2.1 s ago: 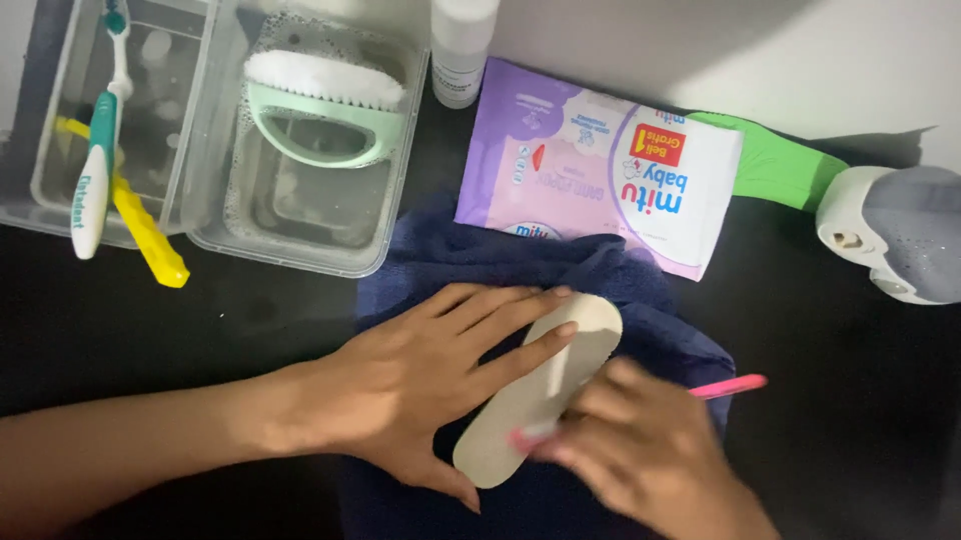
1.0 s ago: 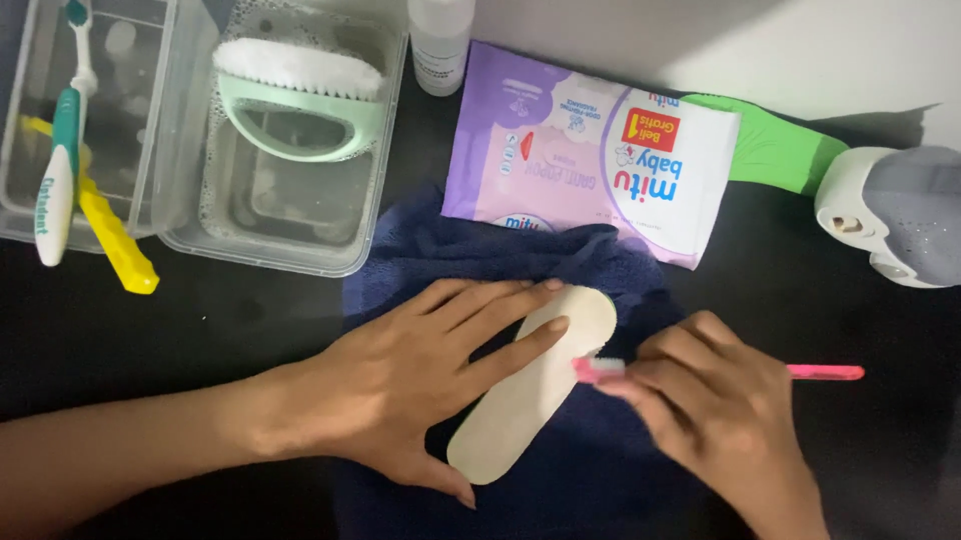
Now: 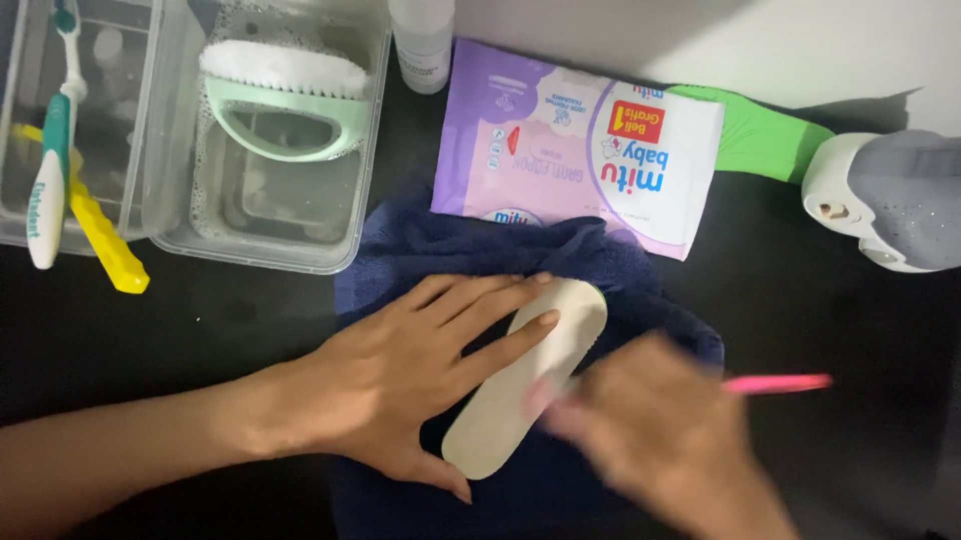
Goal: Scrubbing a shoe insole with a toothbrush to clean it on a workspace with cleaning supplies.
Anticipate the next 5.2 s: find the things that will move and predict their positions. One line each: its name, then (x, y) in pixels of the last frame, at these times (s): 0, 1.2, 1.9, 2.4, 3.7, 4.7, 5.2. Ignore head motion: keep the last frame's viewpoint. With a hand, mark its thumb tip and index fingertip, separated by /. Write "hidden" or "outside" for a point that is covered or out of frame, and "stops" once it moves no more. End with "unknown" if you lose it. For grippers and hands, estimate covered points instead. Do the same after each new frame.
pink toothbrush: (679, 390) (658, 383) (641, 392) (715, 357) (709, 378) (688, 369) (675, 371)
left hand: (466, 503)/(556, 317) (464, 504)/(553, 320) (470, 503)/(552, 319) (481, 518)/(558, 331) (493, 443)/(550, 348) (507, 407)/(534, 332) (510, 415)/(533, 341)
right hand: (552, 410)/(560, 411) (557, 408)/(533, 409) (552, 419)/(537, 410) (600, 341)/(625, 347) (581, 420)/(629, 414) (571, 395)/(600, 397) (569, 400)/(597, 398)

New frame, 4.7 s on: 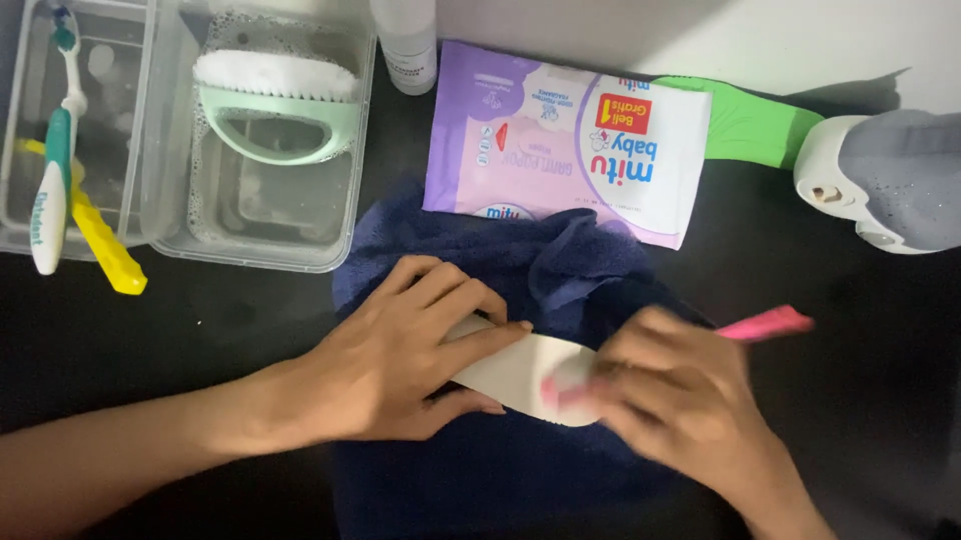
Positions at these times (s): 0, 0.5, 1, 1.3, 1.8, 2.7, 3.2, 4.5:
pink toothbrush: (677, 355) (664, 358) (729, 347) (738, 346) (726, 343) (748, 371) (716, 358) (694, 358)
cream and green shoe insole: (518, 369) (510, 374) (512, 375) (510, 369) (519, 370) (530, 430) (511, 429) (504, 420)
left hand: (502, 401)/(525, 326) (505, 409)/(524, 334) (505, 419)/(524, 330) (504, 417)/(524, 329) (515, 421)/(536, 325) (520, 474)/(570, 384) (506, 454)/(558, 387) (507, 439)/(554, 373)
right hand: (562, 386)/(592, 387) (561, 391)/(589, 388) (603, 324)/(638, 339) (605, 327)/(645, 347) (595, 360)/(635, 360) (658, 350)/(678, 400) (636, 340)/(657, 388) (607, 359)/(611, 395)

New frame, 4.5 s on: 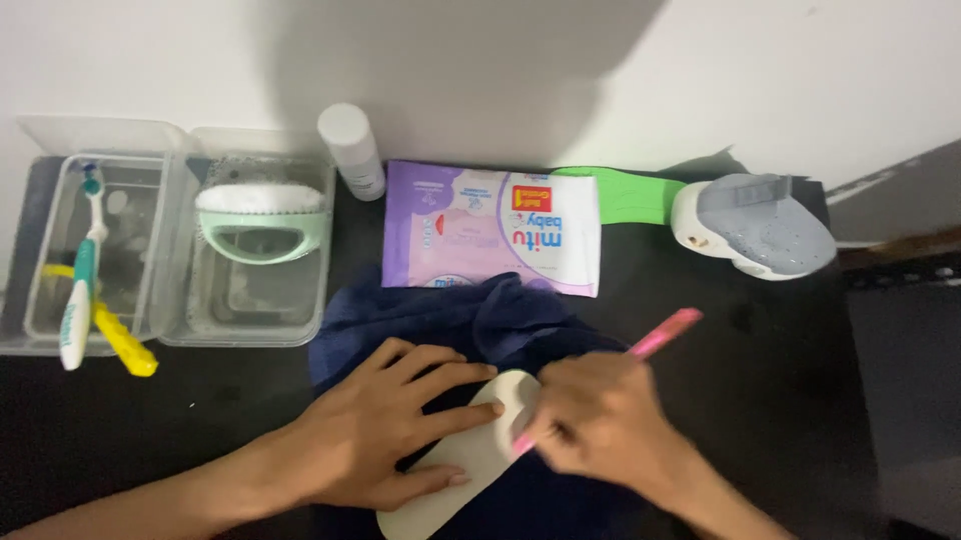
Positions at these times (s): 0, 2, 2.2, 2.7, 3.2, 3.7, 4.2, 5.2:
pink toothbrush: (607, 381) (608, 380) (642, 361) (605, 389) (651, 356) (637, 373) (648, 355) (576, 389)
left hand: (466, 475)/(499, 410) (479, 533)/(478, 493) (457, 490)/(501, 405) (462, 482)/(499, 398) (463, 480)/(499, 398) (461, 479)/(499, 397) (463, 478)/(500, 397) (454, 483)/(494, 394)
right hand: (539, 391)/(548, 423) (551, 382)/(581, 420) (557, 368)/(593, 406) (540, 395)/(560, 429) (574, 365)/(600, 401) (563, 374)/(585, 414) (587, 348)/(611, 395) (516, 410)/(556, 439)

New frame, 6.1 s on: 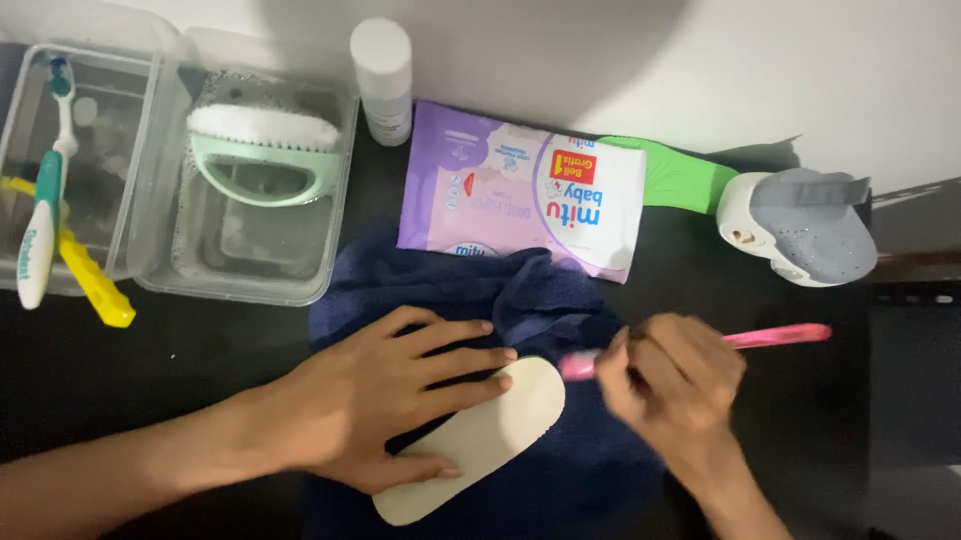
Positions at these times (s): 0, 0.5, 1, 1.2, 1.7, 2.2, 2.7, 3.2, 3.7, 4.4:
pink toothbrush: (695, 348) (673, 344) (681, 344) (611, 360) (689, 330) (690, 326) (681, 325) (678, 309) (656, 336) (160, 57)
cream and green shoe insole: (470, 440) (471, 440) (474, 446) (471, 447) (486, 462) (462, 386) (447, 371) (412, 460) (439, 451) (510, 353)
left hand: (451, 470)/(505, 385) (454, 474)/(510, 380) (454, 481)/(508, 389) (458, 473)/(507, 373) outside/(522, 411) (394, 469)/(431, 474) (423, 489)/(492, 375) (433, 422)/(467, 330) (439, 495)/(484, 424) (463, 391)/(506, 366)
right hand: (618, 332)/(640, 383) (592, 345)/(620, 392) (616, 329)/(634, 381) (547, 370)/(581, 408) (622, 304)/(643, 354) (627, 301)/(645, 349) (623, 301)/(640, 347) (642, 316)/(625, 290) (587, 349)/(599, 338) (123, 108)/(117, 145)

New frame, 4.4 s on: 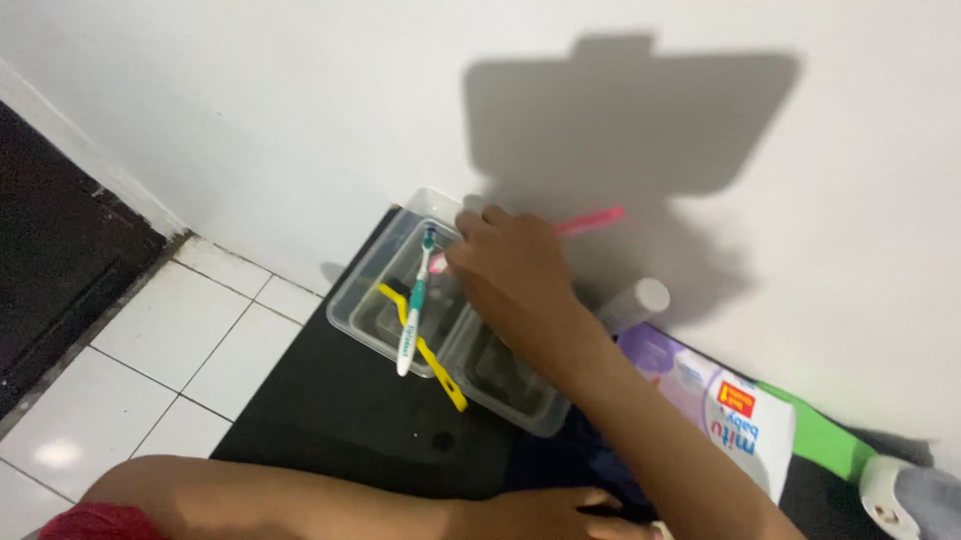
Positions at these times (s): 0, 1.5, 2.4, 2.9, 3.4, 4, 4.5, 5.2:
pink toothbrush: (527, 240) (648, 348) outside outside outside outside outside outside
cream and green shoe insole: (655, 532) outside outside outside outside stops
left hand: outside outside outside/(679, 530) stops
right hand: (487, 257)/(473, 275) (591, 321)/(561, 320) outside outside outside outside outside outside

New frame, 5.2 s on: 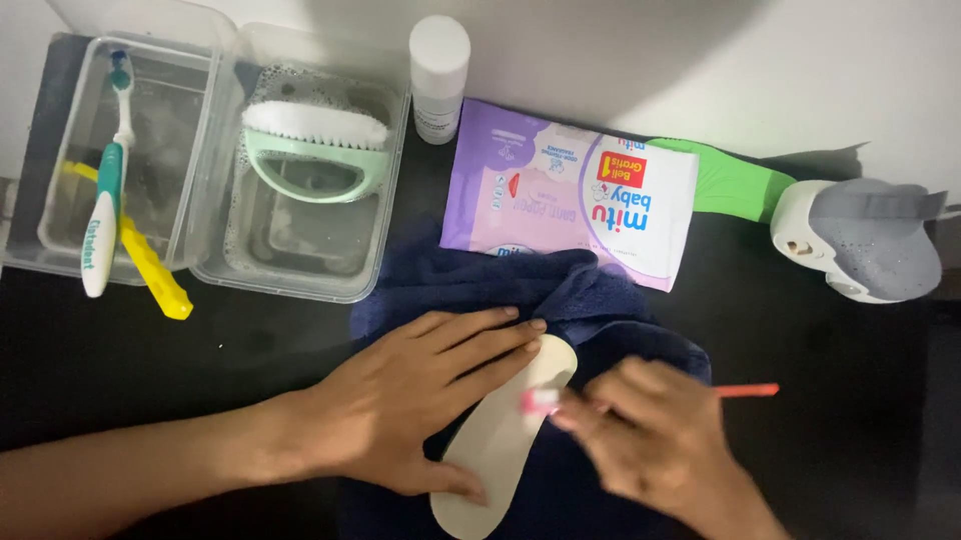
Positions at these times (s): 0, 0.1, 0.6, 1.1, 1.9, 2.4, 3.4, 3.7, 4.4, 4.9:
pink toothbrush: (650, 396) (612, 424) (595, 432) (593, 432) (665, 384) (649, 408) (595, 422) (674, 384) (687, 374) (655, 387)
right hand: (551, 409)/(556, 411) (532, 439)/(525, 440) (519, 459)/(503, 449) (517, 467)/(507, 450) (566, 405)/(567, 398) (544, 423)/(547, 409) (528, 435)/(523, 428) (569, 384)/(580, 384) (585, 371)/(590, 367) (567, 388)/(568, 381)

